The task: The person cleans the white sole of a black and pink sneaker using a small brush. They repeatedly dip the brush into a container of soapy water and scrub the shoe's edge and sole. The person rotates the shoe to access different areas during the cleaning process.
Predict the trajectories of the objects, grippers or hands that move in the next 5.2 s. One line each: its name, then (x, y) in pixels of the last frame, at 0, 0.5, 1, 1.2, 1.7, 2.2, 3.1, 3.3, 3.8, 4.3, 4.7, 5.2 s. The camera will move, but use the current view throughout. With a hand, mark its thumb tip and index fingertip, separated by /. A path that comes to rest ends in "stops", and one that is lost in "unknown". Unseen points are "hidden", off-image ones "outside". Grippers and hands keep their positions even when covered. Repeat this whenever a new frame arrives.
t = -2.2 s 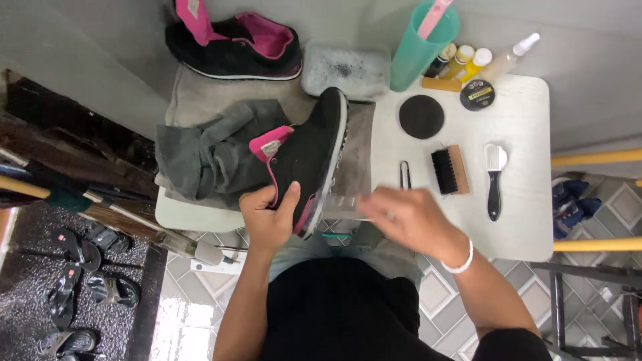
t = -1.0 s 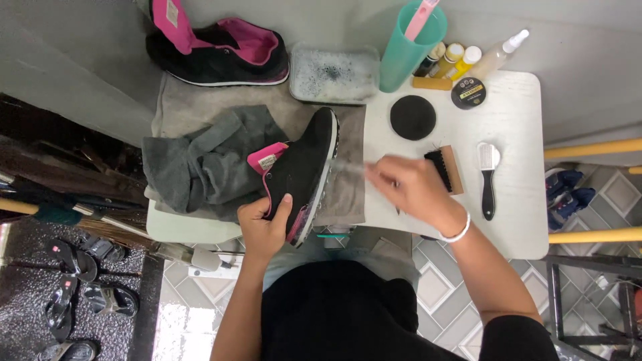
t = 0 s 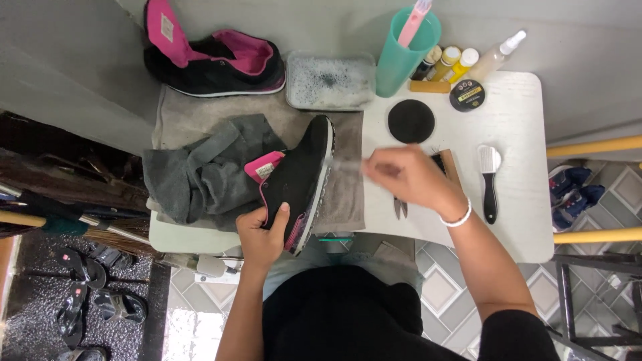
small clear toothbrush: (363, 165) (358, 162) (360, 144) (362, 140) (364, 118) (359, 134) (358, 138) (359, 154) (332, 235) (339, 222) (335, 240) (337, 219)
right hand: (368, 167)/(370, 179) (363, 167)/(364, 173) (366, 147)/(364, 152) (367, 142)/(367, 147) (368, 124)/(369, 124) (369, 140)/(366, 141) (370, 143)/(367, 145) (369, 163)/(367, 167) (341, 241)/(349, 253) (345, 225)/(350, 236) (339, 244)/(343, 254) (345, 225)/(348, 233)

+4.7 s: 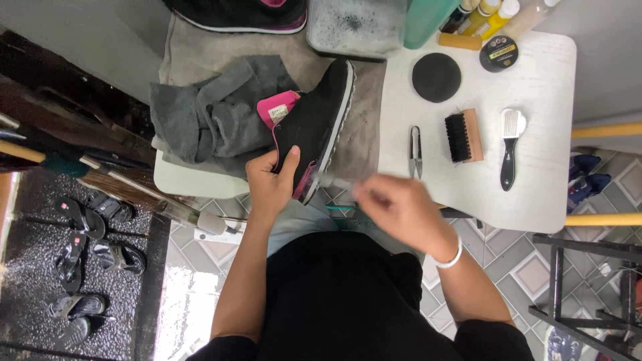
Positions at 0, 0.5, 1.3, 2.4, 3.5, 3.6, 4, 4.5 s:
black and pink sneaker: (313, 130) (311, 130) (309, 128) (315, 124) (308, 111) (308, 109) (307, 108) (299, 101)
small clear toothbrush: (351, 186) (353, 167) (370, 99) (370, 128) (368, 127) (362, 131) (358, 136) (341, 153)
left hand: (293, 147)/(291, 180) (292, 148)/(290, 179) (291, 149)/(285, 181) (304, 148)/(305, 185) (292, 142)/(301, 176) (291, 140)/(300, 171) (290, 139)/(300, 171) (283, 134)/(296, 165)
right hand: (355, 190)/(358, 200) (361, 173)/(363, 182) (373, 110)/(365, 115) (373, 142)/(365, 141) (373, 140)/(367, 140) (365, 143)/(360, 145) (363, 149)/(355, 150) (348, 168)/(345, 170)

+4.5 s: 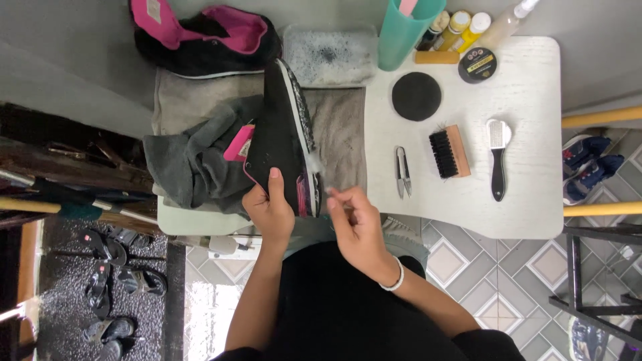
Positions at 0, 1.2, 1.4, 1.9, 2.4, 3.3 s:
black and pink sneaker: (282, 140) (265, 131) (257, 130) (260, 139) (262, 145) (273, 154)
small clear toothbrush: (326, 189) (323, 200) (324, 199) (363, 98) (386, 107) (390, 99)
left hand: (270, 174)/(285, 201) (253, 168)/(274, 186) (250, 167)/(272, 182) (249, 177)/(271, 194) (253, 181)/(275, 202) (265, 186)/(263, 221)
right hand: (333, 202)/(331, 204) (329, 215)/(326, 219) (329, 214)/(327, 218) (372, 114)/(369, 103) (390, 121)/(390, 112) (400, 112)/(394, 104)

